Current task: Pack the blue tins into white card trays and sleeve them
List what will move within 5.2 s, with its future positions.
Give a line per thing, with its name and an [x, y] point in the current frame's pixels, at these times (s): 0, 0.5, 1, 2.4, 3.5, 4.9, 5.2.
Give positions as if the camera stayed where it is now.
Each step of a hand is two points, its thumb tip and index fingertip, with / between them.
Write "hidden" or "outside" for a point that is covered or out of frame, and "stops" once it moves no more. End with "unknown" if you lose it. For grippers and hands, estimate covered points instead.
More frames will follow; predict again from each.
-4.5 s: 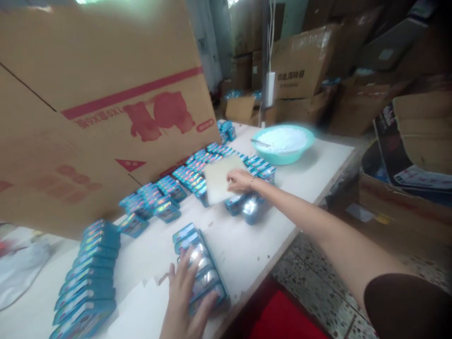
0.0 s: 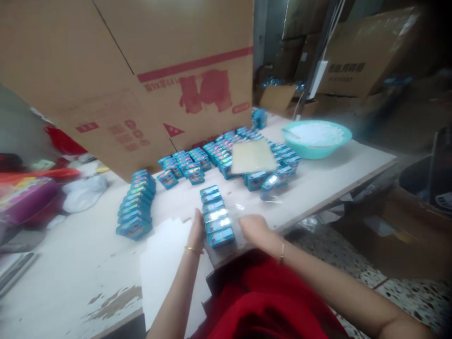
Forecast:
tray of blue tins: [217, 218] [197, 242] [166, 278] [211, 247] stops
clear plastic sleeve: [239, 218] [253, 210] [229, 212] [220, 200] [215, 188] [209, 196] [212, 195]
right hand: [246, 226]/[244, 228] [246, 233]/[239, 232] [222, 232]/[217, 231] [233, 217]/[226, 217] [225, 211]/[226, 217] [223, 212]/[226, 208] [225, 206]/[226, 210]

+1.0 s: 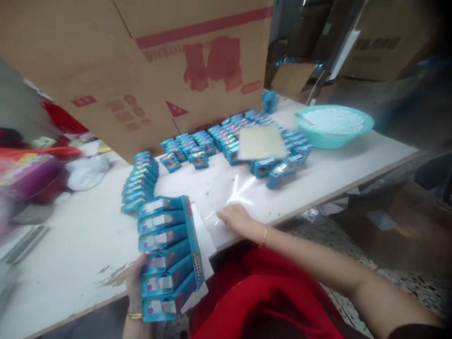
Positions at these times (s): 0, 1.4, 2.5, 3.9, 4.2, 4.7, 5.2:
tray of blue tins: [169, 257] [214, 231] stops
clear plastic sleeve: [233, 198] [224, 185] [220, 173] [213, 181] [216, 180] [214, 177] [210, 177]
left hand: [153, 256]/[161, 245] [205, 214]/[206, 215] [206, 191]/[203, 200] [200, 202]/[198, 208] [199, 197]/[197, 202] [199, 198]/[195, 209] [195, 198]/[191, 209]
right hand: [226, 217]/[220, 216] [237, 203]/[230, 203] [229, 197]/[230, 202] [227, 197]/[230, 194] [229, 192]/[230, 196] [225, 194]/[228, 200] [223, 194]/[223, 200]

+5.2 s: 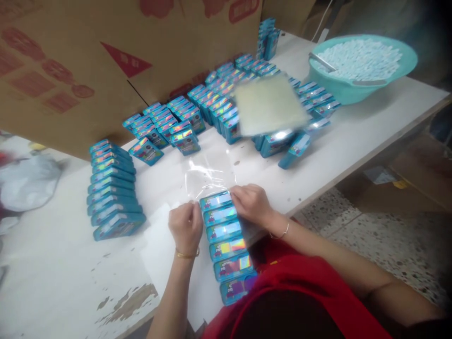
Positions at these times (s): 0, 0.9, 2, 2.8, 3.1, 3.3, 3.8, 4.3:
tray of blue tins: [227, 246] [227, 246] [227, 246] [227, 246] [227, 246] [227, 246] [239, 250] [240, 253]
clear plastic sleeve: [210, 171] [209, 172] [205, 176] [203, 170] [200, 170] [205, 174] [219, 184] [216, 197]
left hand: [196, 206]/[195, 223] [200, 214]/[201, 220] [199, 220]/[201, 225] [200, 223]/[200, 231] [199, 220]/[199, 226] [202, 229]/[200, 237] [210, 233]/[208, 244] [208, 241]/[207, 251]
right hand: [234, 194]/[234, 199] [236, 199]/[241, 199] [236, 197]/[239, 200] [236, 204]/[239, 209] [233, 203]/[236, 208] [236, 210]/[238, 212] [247, 212]/[247, 215] [248, 220]/[250, 222]

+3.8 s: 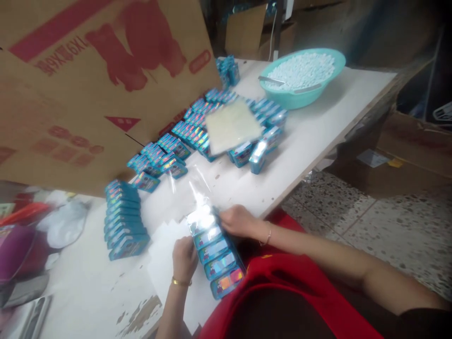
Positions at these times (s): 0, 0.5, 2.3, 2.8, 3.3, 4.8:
tray of blue tins: [215, 252] [215, 254] [202, 222] [217, 222] [224, 212] [239, 207]
clear plastic sleeve: [198, 200] [195, 211] [205, 216] [220, 219] [225, 211] [238, 208]
right hand: [222, 220]/[225, 222] [221, 226]/[227, 227] [216, 188]/[227, 190] [228, 240]/[207, 205] [230, 226]/[215, 197] [276, 191]/[271, 179]

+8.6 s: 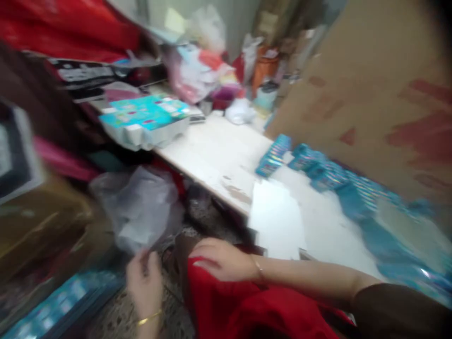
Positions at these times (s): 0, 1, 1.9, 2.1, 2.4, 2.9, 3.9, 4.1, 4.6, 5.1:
white card tray blank: [277, 220] [285, 216] [283, 210] [281, 208] [280, 208] [281, 208] [290, 210] [288, 213] [284, 212] [305, 204]
right hand: [190, 276]/[181, 269] [332, 285]/[328, 251] [318, 238]/[313, 243] [315, 231]/[322, 218] [309, 234]/[312, 218] [308, 241]/[308, 228] [334, 262]/[346, 232] [336, 269]/[336, 241] [343, 264]/[333, 250] [389, 264]/[397, 245]

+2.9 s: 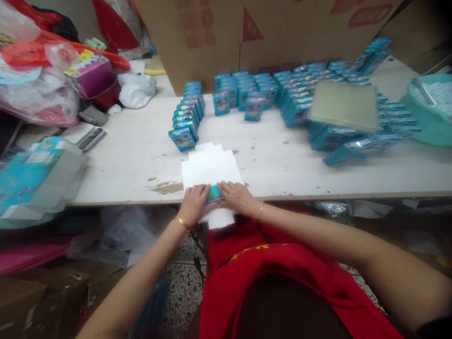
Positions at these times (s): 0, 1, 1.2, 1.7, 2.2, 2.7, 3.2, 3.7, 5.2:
white card tray blank: [211, 175] [214, 178] [217, 182] [218, 182] [225, 164] [226, 171] [223, 173] [221, 168] [297, 166]
left hand: [217, 204]/[212, 188] [214, 208]/[209, 188] [214, 205]/[212, 209] [213, 207]/[209, 211] [207, 177]/[206, 184] [224, 194]/[220, 192] [222, 199]/[221, 204] [218, 196]/[218, 198] [268, 193]/[272, 193]
right hand: [218, 203]/[218, 189] [229, 212]/[230, 179] [235, 215]/[231, 190] [239, 207]/[235, 197] [257, 189]/[263, 164] [238, 208]/[232, 192] [241, 212]/[231, 206] [236, 212]/[229, 209] [325, 193]/[316, 192]

